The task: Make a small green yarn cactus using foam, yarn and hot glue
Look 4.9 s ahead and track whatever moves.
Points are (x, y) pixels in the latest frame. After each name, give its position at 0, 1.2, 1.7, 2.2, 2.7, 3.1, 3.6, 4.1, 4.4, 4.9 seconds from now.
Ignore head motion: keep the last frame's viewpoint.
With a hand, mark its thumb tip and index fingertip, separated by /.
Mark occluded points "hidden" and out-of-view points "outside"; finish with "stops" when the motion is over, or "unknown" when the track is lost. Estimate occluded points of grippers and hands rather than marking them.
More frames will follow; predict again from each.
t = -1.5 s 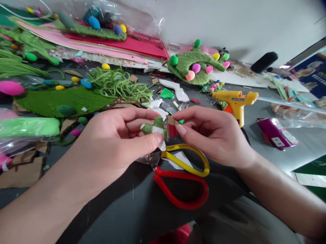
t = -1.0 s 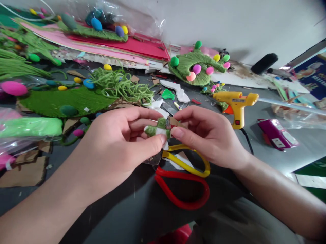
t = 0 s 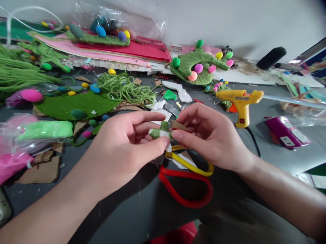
white foam star partly wrapped in green yarn: (162, 133) (170, 139) (170, 143) (170, 140) (167, 136) (166, 135) (165, 135) (165, 135) (167, 132) (165, 132)
small brown and red cardboard scrap: (179, 127) (193, 135) (193, 138) (191, 137) (188, 133) (188, 132) (187, 132) (187, 131) (191, 128) (188, 128)
left hand: (177, 140)/(169, 120) (174, 141)/(172, 114) (175, 143)/(175, 112) (175, 145)/(174, 115) (167, 142)/(170, 114) (168, 141)/(170, 115) (172, 141)/(170, 116) (173, 141)/(169, 115) (177, 137)/(173, 111) (177, 139)/(174, 112)
right hand: (172, 138)/(179, 127) (187, 149)/(190, 132) (189, 152)/(192, 139) (186, 149)/(191, 137) (181, 146)/(188, 133) (181, 144)/(188, 130) (181, 144)/(187, 128) (180, 145)/(187, 129) (183, 140)/(191, 126) (181, 140)/(189, 123)

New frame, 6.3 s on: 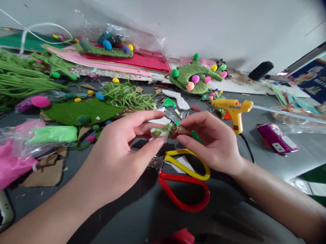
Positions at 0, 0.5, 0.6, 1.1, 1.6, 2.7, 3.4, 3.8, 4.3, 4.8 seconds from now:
white foam star partly wrapped in green yarn: (163, 131) (166, 138) (166, 138) (163, 140) stops
small brown and red cardboard scrap: (181, 131) (180, 138) (180, 138) (179, 142) (182, 142) stops
left hand: (168, 137)/(163, 114) (152, 142)/(158, 109) (152, 143)/(162, 110) (156, 141)/(172, 129) (163, 146)/(172, 135) (170, 152)/(169, 143) (171, 149)/(169, 145) (171, 151)/(169, 147) (171, 153)/(169, 148) (172, 147)/(166, 153)
right hand: (180, 142)/(182, 128) (188, 141)/(184, 139) (188, 141)/(184, 139) (184, 145)/(183, 143) (181, 147)/(183, 143) (177, 148)/(181, 142) (176, 148)/(180, 142) (177, 149)/(181, 142) (178, 149)/(181, 143) (177, 152)/(181, 142)

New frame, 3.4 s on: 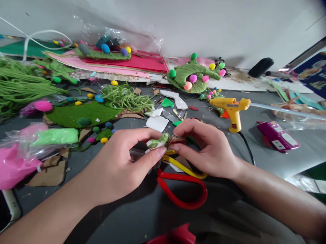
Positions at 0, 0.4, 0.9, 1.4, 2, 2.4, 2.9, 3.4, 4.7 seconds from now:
small brown and red cardboard scrap: (177, 140) (177, 140) (177, 141) (177, 140) (177, 140) (177, 139) (177, 139) (177, 139) (180, 148)
left hand: (167, 149)/(165, 145) (167, 150)/(166, 147) (168, 152)/(166, 148) (168, 147)/(163, 152) (167, 147)/(160, 155) (164, 150)/(159, 157) (170, 149)/(163, 156) (170, 148)/(158, 160) (171, 150)/(167, 152)
right hand: (172, 148)/(176, 141) (173, 148)/(177, 142) (174, 148)/(177, 142) (173, 151)/(176, 142) (173, 149)/(178, 143) (173, 151)/(177, 142) (172, 154)/(177, 143) (172, 152)/(177, 143) (182, 150)/(180, 148)

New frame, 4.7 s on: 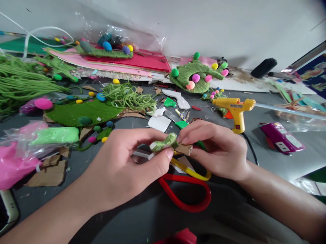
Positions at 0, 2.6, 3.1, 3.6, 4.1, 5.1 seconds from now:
white foam star partly wrapped in green yarn: (165, 144) (161, 130) (164, 130) (169, 133) (169, 133) (166, 130)
small brown and red cardboard scrap: (184, 148) (175, 145) stops
left hand: (175, 151)/(171, 153) (169, 133)/(170, 141) (175, 135)/(176, 136) (179, 146)/(180, 139) (176, 139)/(181, 139) (174, 135)/(176, 135)
right hand: (186, 151)/(185, 149) (183, 137)/(177, 116) (178, 150)/(181, 142) (180, 146)/(181, 143) (187, 143)/(189, 146) (184, 143)/(183, 130)

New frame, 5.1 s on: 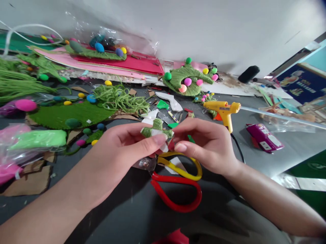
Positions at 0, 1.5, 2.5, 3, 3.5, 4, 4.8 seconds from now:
white foam star partly wrapped in green yarn: (157, 132) (162, 138) (165, 135) (163, 142) (128, 122) (160, 181) (133, 184)
left hand: (165, 136)/(167, 137) (167, 151)/(166, 139) (165, 136)/(165, 139) (166, 143)/(163, 153) (128, 116)/(129, 122) (159, 178)/(151, 188) (127, 182)/(131, 178)
right hand: (174, 145)/(174, 132) (169, 145)/(171, 138) (174, 133)/(169, 127) (169, 146)/(166, 135) (193, 109)/(196, 128) (212, 116)/(210, 118) (161, 121)/(159, 117)

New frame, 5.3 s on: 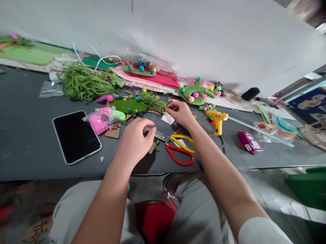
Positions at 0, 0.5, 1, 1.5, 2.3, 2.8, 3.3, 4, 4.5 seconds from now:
green yarn strand: (165, 108) (167, 124) (181, 139) (198, 158) stops
green yarn strand: hidden hidden hidden hidden (157, 119) (158, 120) (215, 155) (172, 124) (175, 113)
left hand: (158, 129)/(157, 128) (159, 101)/(162, 104) (148, 101)/(147, 102) (149, 110)/(152, 102) (145, 114)/(152, 111) (157, 112)/(160, 110) (149, 106)/(149, 104) (171, 125)/(168, 128) (154, 115)/(152, 115)
right hand: (167, 110)/(167, 111) (173, 131)/(173, 131) (315, 122)/(307, 124) (193, 114)/(194, 119) (159, 120)/(159, 121) (159, 122)/(160, 122) (219, 126)/(216, 125) (184, 119)/(179, 118) (196, 108)/(194, 110)

